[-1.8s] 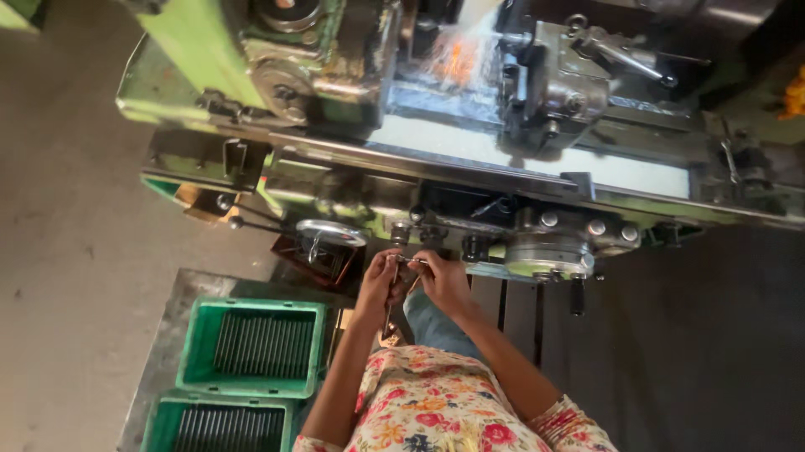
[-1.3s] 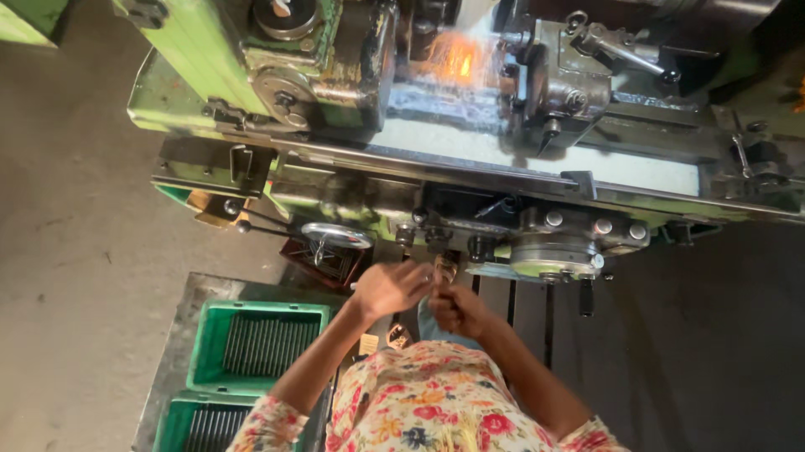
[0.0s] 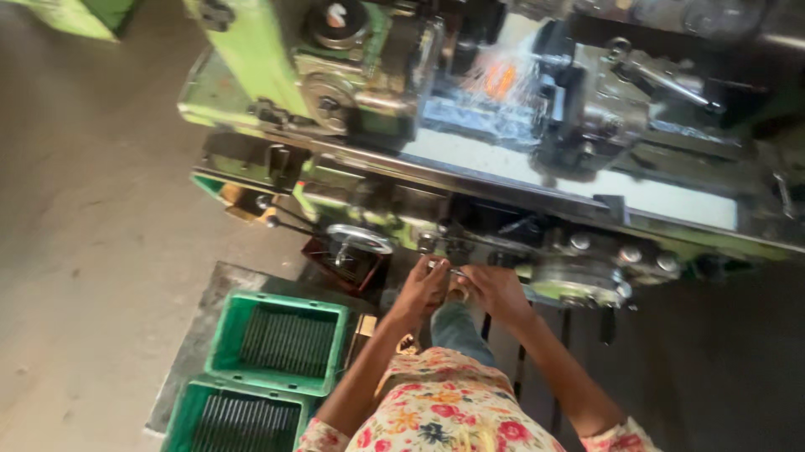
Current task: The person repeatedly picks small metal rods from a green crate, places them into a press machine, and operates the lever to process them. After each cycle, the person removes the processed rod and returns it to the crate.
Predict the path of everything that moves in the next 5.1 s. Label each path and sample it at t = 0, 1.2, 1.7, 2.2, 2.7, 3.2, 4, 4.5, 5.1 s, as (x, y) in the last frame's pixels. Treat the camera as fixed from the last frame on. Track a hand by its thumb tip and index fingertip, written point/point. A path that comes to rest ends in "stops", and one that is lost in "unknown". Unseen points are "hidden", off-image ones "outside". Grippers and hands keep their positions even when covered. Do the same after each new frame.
small steel rod: (423, 305) (425, 302) (452, 236) (479, 153) (505, 131) (503, 123) (513, 89) (498, 88) (498, 87)
small steel rod: hidden hidden hidden hidden hidden (514, 56) (514, 56) (513, 86) (505, 85)
steel clamping collar: (435, 266) (442, 267) (459, 212) (483, 135) (513, 115) (495, 89) (481, 79) (481, 82) (474, 79)
steel clamping collar: hidden hidden hidden hidden hidden (480, 54) (480, 54) (480, 86) (470, 87)
small dark-handled key wrench: (462, 272) (468, 285) (497, 227) (533, 151) (556, 131) hidden hidden hidden hidden
steel lever with black knob: (673, 85) (673, 85) (673, 85) (673, 85) (673, 85) (677, 98) (657, 121) (660, 119) (663, 117)
left hand: (445, 264)/(448, 267) (458, 276)/(455, 269) (487, 225)/(477, 231) (513, 141)/(501, 161) (527, 114)/(519, 143) (505, 90)/(508, 93) (504, 56)/(495, 55) (489, 71)/(486, 70) (480, 69)/(476, 69)
right hand: (461, 283)/(464, 270) (478, 292)/(473, 278) (496, 227)/(504, 218) (515, 147)/(540, 160) (556, 122)/(561, 135) (703, 110)/(730, 123) (678, 159)/(695, 162) (680, 157)/(696, 158) (693, 148)/(705, 149)

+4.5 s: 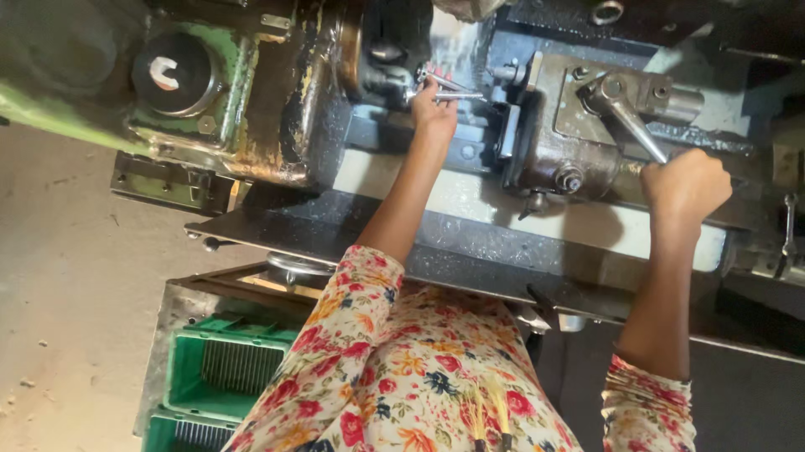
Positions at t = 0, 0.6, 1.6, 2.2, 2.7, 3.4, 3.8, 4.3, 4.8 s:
small steel rod: (443, 82) (442, 82) (440, 65) (443, 60) (449, 58) (447, 58) hidden hidden hidden
small steel rod: (452, 97) (441, 96) (438, 80) (449, 73) (444, 71) (412, 111) (256, 247) (332, 290) (293, 333)
steel clamping collar: (423, 73) (413, 70) (412, 57) (410, 55) (410, 55) (409, 52) hidden hidden hidden
steel clamping collar: (411, 95) (399, 98) (398, 81) (401, 83) (398, 83) (381, 79) (257, 233) (334, 288) (336, 336)
small dark-handled key wrench: hidden hidden hidden hidden hidden hidden hidden (389, 284) (391, 315)
steel lever with black knob: (638, 129) (645, 121) (650, 117) (652, 116) (629, 128) (656, 121) (656, 121) hidden hidden
left hand: (430, 60)/(429, 54) (419, 58)/(416, 55) (418, 41)/(415, 40) (418, 36)/(425, 39) (409, 35)/(417, 42) (406, 54)/(410, 64) (284, 218)/(285, 218) (369, 264)/(361, 273) (352, 314)/(340, 320)
right hand: (660, 170)/(679, 171) (679, 154)/(694, 155) (684, 146)/(696, 144) (685, 150)/(701, 149) (651, 170)/(668, 174) (624, 311)/(645, 319) (539, 257)/(547, 256) (393, 268)/(383, 275) (381, 296)/(382, 307)

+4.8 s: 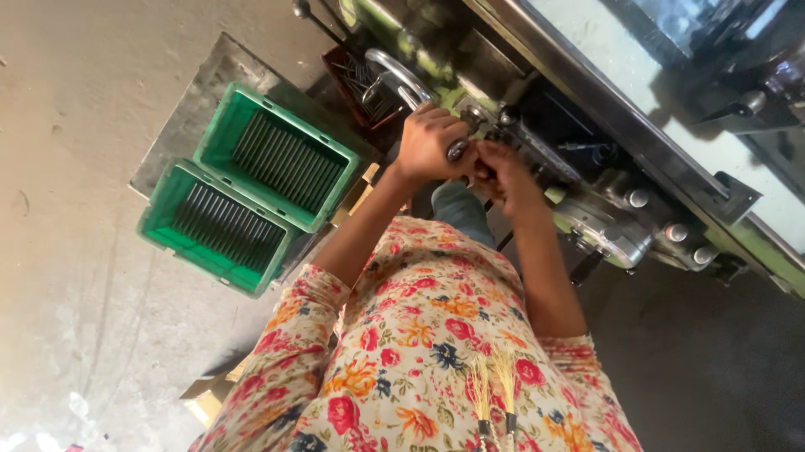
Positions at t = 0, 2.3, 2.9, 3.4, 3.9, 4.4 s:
small steel rod: hidden hidden (456, 145) (451, 154) (477, 161) (442, 166)
steel clamping collar: (458, 151) (525, 228) (466, 127) (469, 127) (488, 144) (488, 180)
small dark-handled key wrench: (484, 171) (548, 234) (499, 139) (489, 148) (518, 173) (496, 202)
left hand: (469, 142)/(455, 142) (264, 233)/(255, 221) (459, 141)/(469, 118) (468, 120)/(467, 155) (476, 144)/(499, 143) (488, 199)/(494, 169)
right hand: (484, 146)/(479, 159) (532, 229)/(539, 229) (495, 137)/(497, 133) (482, 159)/(496, 152) (518, 170)/(520, 160) (502, 183)/(493, 207)

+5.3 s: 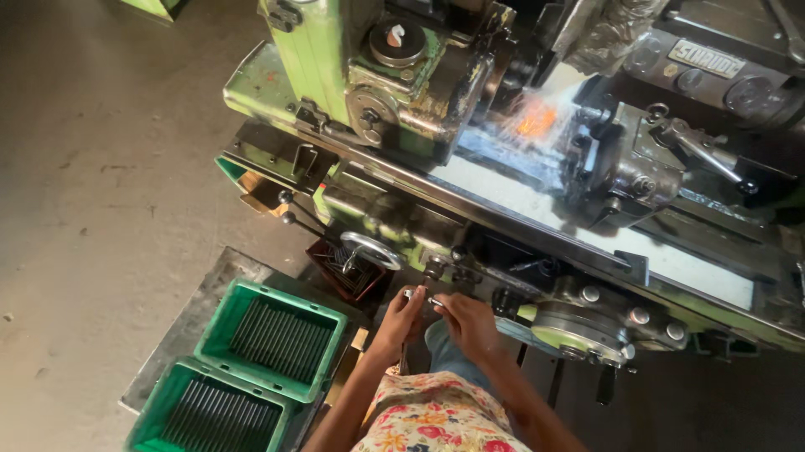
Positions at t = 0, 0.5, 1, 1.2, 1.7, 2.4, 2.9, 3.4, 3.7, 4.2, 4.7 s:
small steel rod: hidden hidden hidden hidden hidden hidden hidden (538, 115) (538, 115) (548, 121) (538, 143)
small steel rod: (405, 335) (418, 338) (441, 333) (460, 318) (453, 285) (486, 241) (541, 144) (552, 143) (569, 123) (561, 118) (555, 119)
steel clamping collar: hidden hidden hidden hidden hidden hidden hidden (509, 107) (509, 107) (513, 110) (507, 138)
steel clamping collar: (410, 294) (444, 304) (462, 299) (471, 287) (471, 252) (507, 204) (535, 111) (526, 126) (537, 110) stops
small dark-handled key wrench: (436, 303) (470, 306) (483, 306) (501, 304) (499, 281) hidden hidden hidden hidden hidden hidden
steel lever with black knob: (707, 157) (707, 157) (707, 157) (707, 157) (707, 157) (707, 157) (699, 180) (687, 188) (686, 188) (672, 197) (677, 193)
left hand: (418, 291)/(421, 300) (460, 310)/(447, 323) (475, 305)/(474, 318) (483, 296)/(479, 312) (486, 265)/(468, 285) (509, 215)/(499, 237) (527, 121)/(531, 126) (534, 117)/(528, 120) (545, 101)/(540, 102) (539, 130)/(542, 98) (529, 115)/(526, 116)
right hand: (436, 308)/(436, 297) (467, 329)/(467, 315) (489, 306)/(489, 297) (494, 295)/(518, 301) (492, 285)/(515, 280) (590, 256)/(590, 255) (692, 210)/(725, 203) (697, 212)/(722, 221) (705, 217)/(724, 221) (686, 228)/(705, 233) (702, 218)/(711, 217)

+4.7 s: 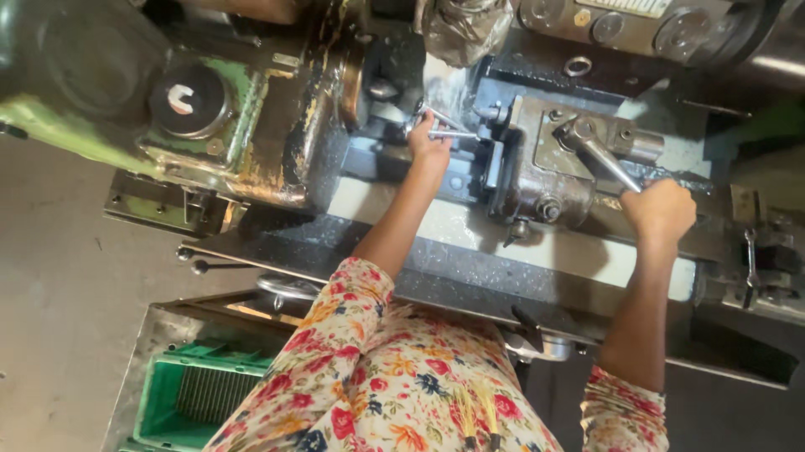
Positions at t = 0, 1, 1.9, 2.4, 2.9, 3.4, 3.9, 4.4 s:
small steel rod: (447, 133) (433, 131) (439, 117) (435, 113) (433, 120) (262, 203) (309, 308) (300, 334)
small steel rod: (445, 119) (432, 119) (432, 105) (431, 103) (435, 104) (435, 104) hidden hidden
steel clamping collar: (411, 131) (397, 130) (398, 125) (396, 124) (393, 125) (261, 191) (312, 295) (336, 336)
steel clamping collar: (424, 109) (410, 107) (405, 97) (400, 101) (399, 99) (399, 99) hidden hidden
left hand: (428, 101)/(428, 100) (413, 96)/(412, 95) (408, 88)/(413, 92) (403, 86)/(412, 89) (411, 94)/(410, 92) (283, 195)/(280, 190) (327, 285)/(332, 286) (341, 323)/(328, 328)
right hand: (636, 193)/(647, 187) (646, 189)/(654, 181) (651, 189)/(661, 188) (627, 210)/(639, 209) (635, 202)/(680, 200) (511, 301)/(518, 297) (396, 288)/(385, 296) (373, 313)/(365, 326)

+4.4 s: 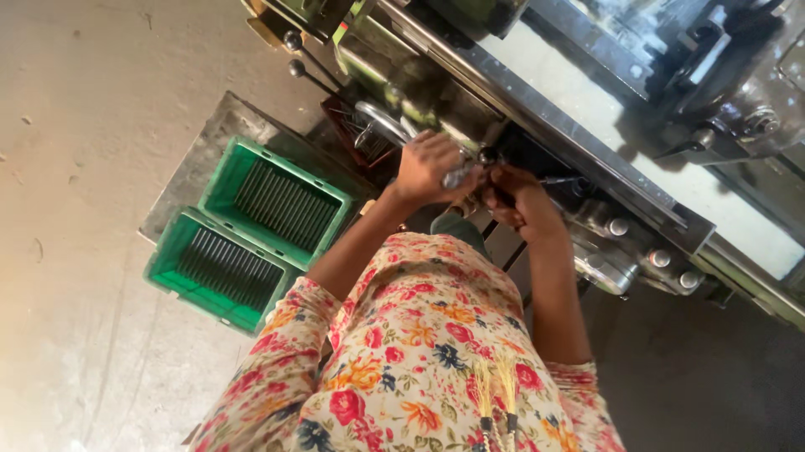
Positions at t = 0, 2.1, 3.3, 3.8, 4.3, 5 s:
small steel rod: hidden hidden (253, 255) (425, 199) (420, 213) (412, 212)
steel clamping collar: (455, 177) (528, 265) (477, 255) (450, 177) (446, 185) (433, 209)
small dark-handled key wrench: (494, 188) (554, 278) (492, 264) (473, 198) (461, 204) (452, 221)
right hand: (498, 171)/(485, 179) (538, 270)/(545, 271) (480, 255)/(485, 254) (465, 191)/(465, 189) (455, 202)/(458, 197) (462, 207)/(460, 230)

